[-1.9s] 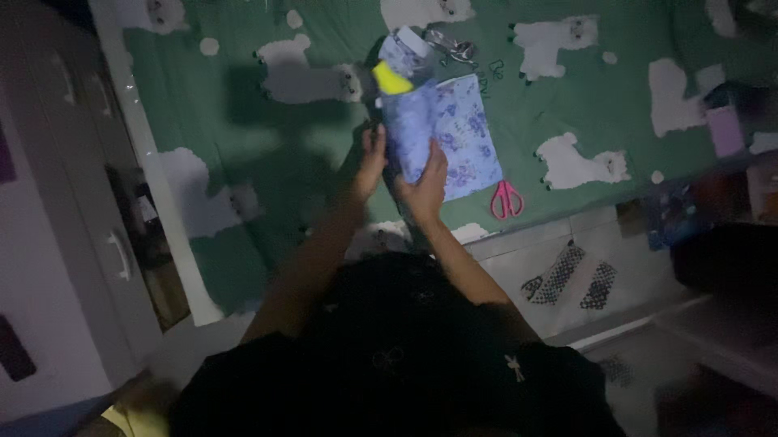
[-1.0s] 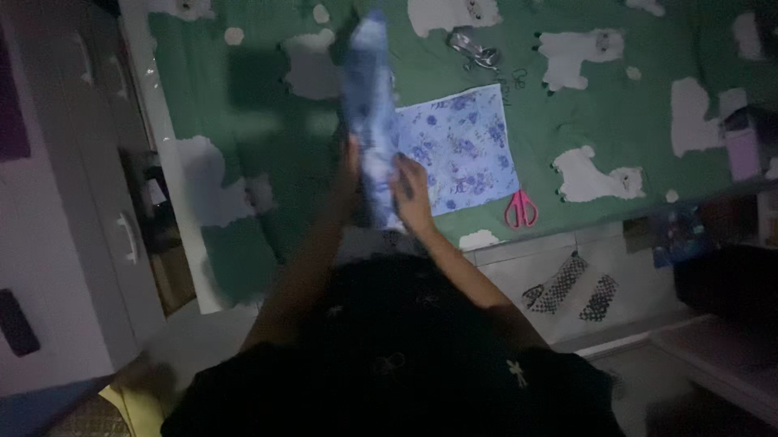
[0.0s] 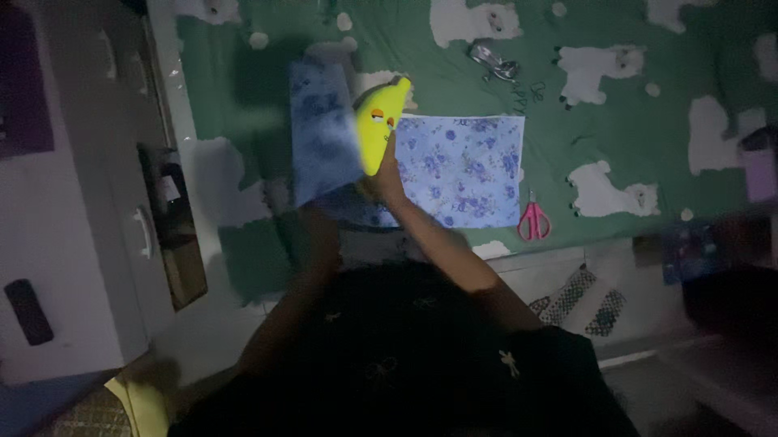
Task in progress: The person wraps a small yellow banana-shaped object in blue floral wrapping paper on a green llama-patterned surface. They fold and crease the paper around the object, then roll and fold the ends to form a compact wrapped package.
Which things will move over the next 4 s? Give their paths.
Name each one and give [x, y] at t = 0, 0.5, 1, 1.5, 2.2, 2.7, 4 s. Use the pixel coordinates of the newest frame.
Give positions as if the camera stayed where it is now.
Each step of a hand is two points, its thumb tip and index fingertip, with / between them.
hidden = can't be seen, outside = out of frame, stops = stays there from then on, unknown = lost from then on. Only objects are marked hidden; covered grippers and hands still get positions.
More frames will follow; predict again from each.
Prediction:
blue floral wrapping paper: [401, 168] [354, 154] [361, 134] [350, 130] [401, 108] [411, 117] [416, 126]
yellow banana plush toy: [378, 125] [474, 113] [539, 110] [560, 122] stops
left hand: [330, 208]/[315, 191] [262, 178]/[246, 170] [272, 152]/[255, 142] [305, 167]/[293, 160] [374, 108]/[337, 91] [455, 178]/[431, 153] [308, 171]/[310, 170]
right hand: [359, 163]/[382, 128] [459, 155]/[480, 124] [531, 144]/[564, 125] [464, 119]/[468, 104] [485, 183]/[487, 166] [445, 194]/[456, 178] [496, 203]/[498, 181]

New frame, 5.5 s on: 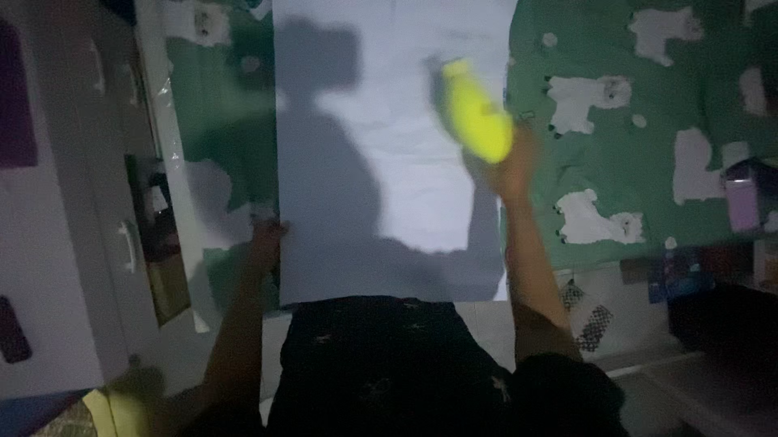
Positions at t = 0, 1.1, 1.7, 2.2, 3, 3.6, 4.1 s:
blue floral wrapping paper: [391, 146] [399, 173] [397, 169] [399, 144] [393, 85] [388, 76] [388, 72]
yellow banana plush toy: [477, 114] [385, 141] [385, 141] [385, 141] hidden hidden hidden
left hand: [286, 222]/[282, 221] [301, 246]/[295, 230] [286, 247]/[296, 234] [264, 188]/[270, 193] [276, 103]/[276, 108] [288, 131]/[284, 147] [408, 145]/[407, 117]
right hand: [476, 152]/[496, 132] [469, 183]/[450, 148] [511, 249]/[501, 238] [539, 171]/[535, 180] [515, 105]/[523, 109] [493, 141]/[509, 129] [400, 141]/[400, 112]

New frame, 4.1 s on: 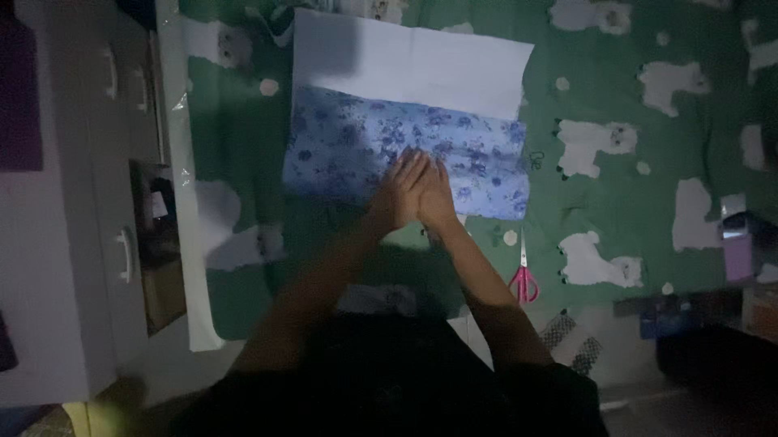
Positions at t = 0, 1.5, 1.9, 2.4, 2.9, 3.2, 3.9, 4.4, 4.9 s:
left hand: [424, 194]/[425, 167] [421, 206]/[409, 171] [419, 210]/[410, 170] [422, 199]/[404, 166] [423, 190]/[392, 162] [407, 187]/[407, 167] [420, 201]/[420, 163] [395, 164]/[382, 143] [370, 104]/[364, 108]
right hand: [415, 186]/[417, 159] [432, 178]/[433, 163] [416, 172]/[412, 164] [451, 176]/[452, 159] [419, 167]/[418, 162] [423, 162]/[422, 160] [429, 170]/[424, 159] [406, 191]/[412, 160] [405, 197]/[409, 166]

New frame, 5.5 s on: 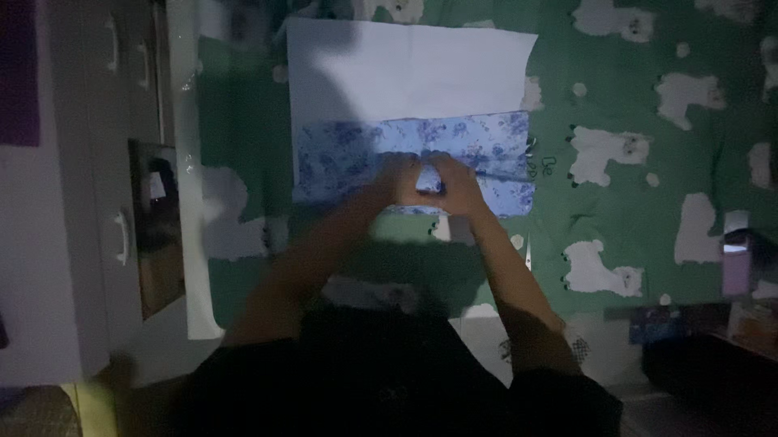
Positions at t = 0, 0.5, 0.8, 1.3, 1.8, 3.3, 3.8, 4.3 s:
blue floral wrapping paper: [413, 121] [413, 120] [410, 123] [408, 121] [410, 121] [409, 197] [409, 191] [408, 202]
left hand: [436, 202]/[417, 164] [437, 168]/[418, 164] [432, 176]/[416, 148] [427, 174]/[414, 145] [429, 163]/[417, 149] [350, 184]/[350, 184] [282, 189]/[286, 192] [296, 201]/[297, 207]
right hand: [419, 194]/[430, 159] [431, 177]/[427, 147] [418, 76]/[419, 41] [428, 63]/[429, 26] [439, 64]/[439, 56] [430, 244]/[426, 239] [425, 235]/[422, 228] [419, 246]/[420, 233]

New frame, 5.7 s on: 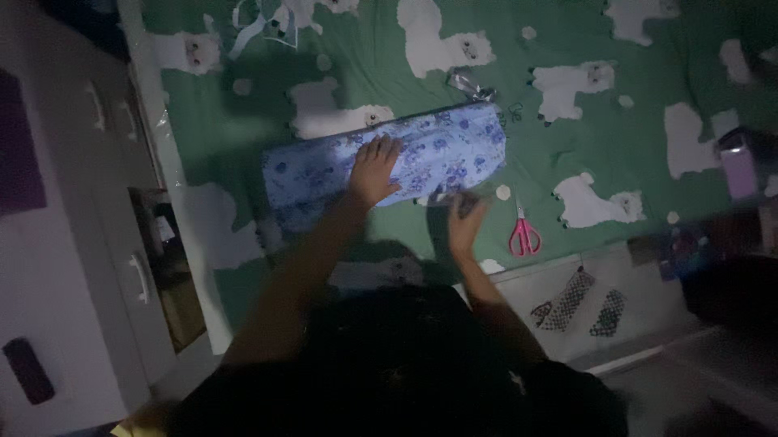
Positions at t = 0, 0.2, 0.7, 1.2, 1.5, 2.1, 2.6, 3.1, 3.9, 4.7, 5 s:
blue floral wrapping paper: [387, 164] [385, 159] [390, 153] [406, 146] [403, 165] [396, 163] [396, 161] [399, 157] [399, 160] [404, 180] [404, 186]
left hand: [395, 187]/[395, 142] [397, 183]/[396, 139] [402, 175]/[394, 133] [382, 150]/[397, 153] [384, 167]/[391, 167] [375, 187]/[371, 175] [388, 183]/[378, 158] [400, 182]/[391, 156] [407, 180]/[395, 156] [405, 179]/[410, 155] [410, 188]/[413, 157]
right hand: [451, 192]/[471, 189] [409, 203]/[404, 192] [408, 176]/[401, 173] [418, 177]/[428, 149] [397, 190]/[416, 157] [383, 203]/[380, 174] [380, 208]/[379, 174] [387, 186]/[388, 154] [407, 179]/[428, 156] [419, 166]/[426, 145] [426, 193]/[429, 181]

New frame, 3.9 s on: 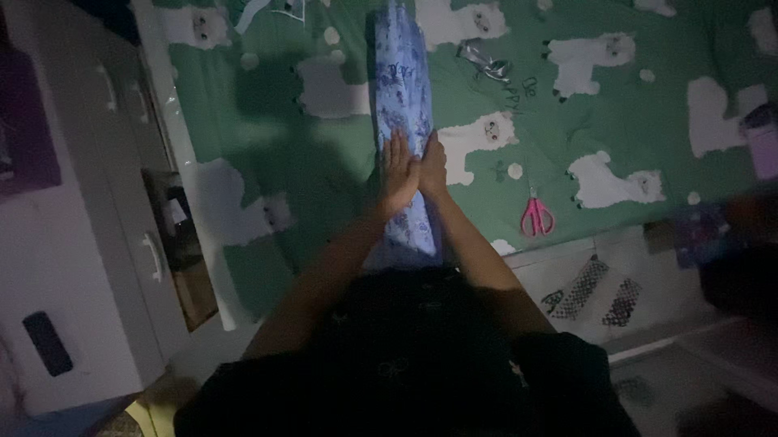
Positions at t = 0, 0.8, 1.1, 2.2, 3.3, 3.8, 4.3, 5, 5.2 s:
blue floral wrapping paper: [405, 136] [410, 157] [410, 163] [414, 154] [405, 141] [408, 136] [406, 136] [408, 125] [409, 126]
left hand: [414, 157]/[401, 132] [411, 157]/[416, 131] [416, 165]/[420, 133] [421, 168]/[426, 131] [415, 189]/[415, 136] [417, 189]/[420, 135] [415, 187]/[412, 145] [413, 178]/[416, 138] [413, 180]/[414, 138]
right hand: [413, 156]/[436, 132] [426, 142]/[434, 120] [432, 170]/[436, 158] [351, 223]/[352, 217] [422, 154]/[435, 143] [418, 153]/[432, 139] [413, 150]/[436, 140] [418, 155]/[422, 143] [439, 144]/[438, 130]

